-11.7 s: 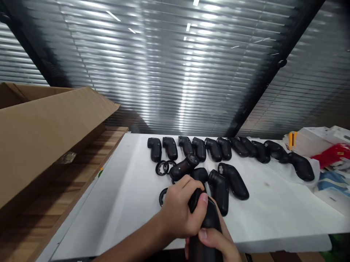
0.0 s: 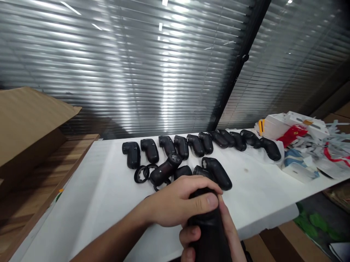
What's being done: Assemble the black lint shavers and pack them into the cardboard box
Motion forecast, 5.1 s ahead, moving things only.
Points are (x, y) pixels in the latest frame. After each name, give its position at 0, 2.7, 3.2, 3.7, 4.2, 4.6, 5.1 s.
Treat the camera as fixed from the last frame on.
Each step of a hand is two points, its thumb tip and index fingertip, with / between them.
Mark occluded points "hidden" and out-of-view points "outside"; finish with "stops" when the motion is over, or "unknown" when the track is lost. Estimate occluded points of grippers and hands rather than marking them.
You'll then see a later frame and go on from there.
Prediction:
black lint shaver: (208, 229) hidden hidden outside outside outside outside

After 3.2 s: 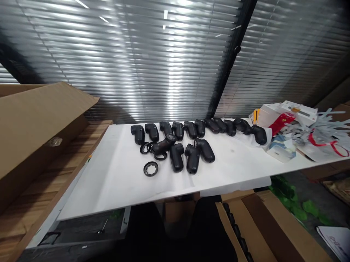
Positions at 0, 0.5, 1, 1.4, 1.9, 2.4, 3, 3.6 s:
black lint shaver: hidden (203, 215) (195, 208) (192, 213) (192, 213) (192, 213) (201, 195) (201, 197)

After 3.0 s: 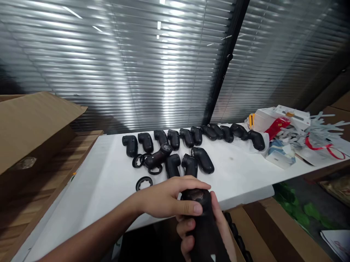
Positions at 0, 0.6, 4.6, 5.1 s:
black lint shaver: (203, 226) (204, 230) outside hidden
right hand: (209, 191)/(188, 205) (207, 200)/(185, 226) outside (256, 229)/(255, 225)

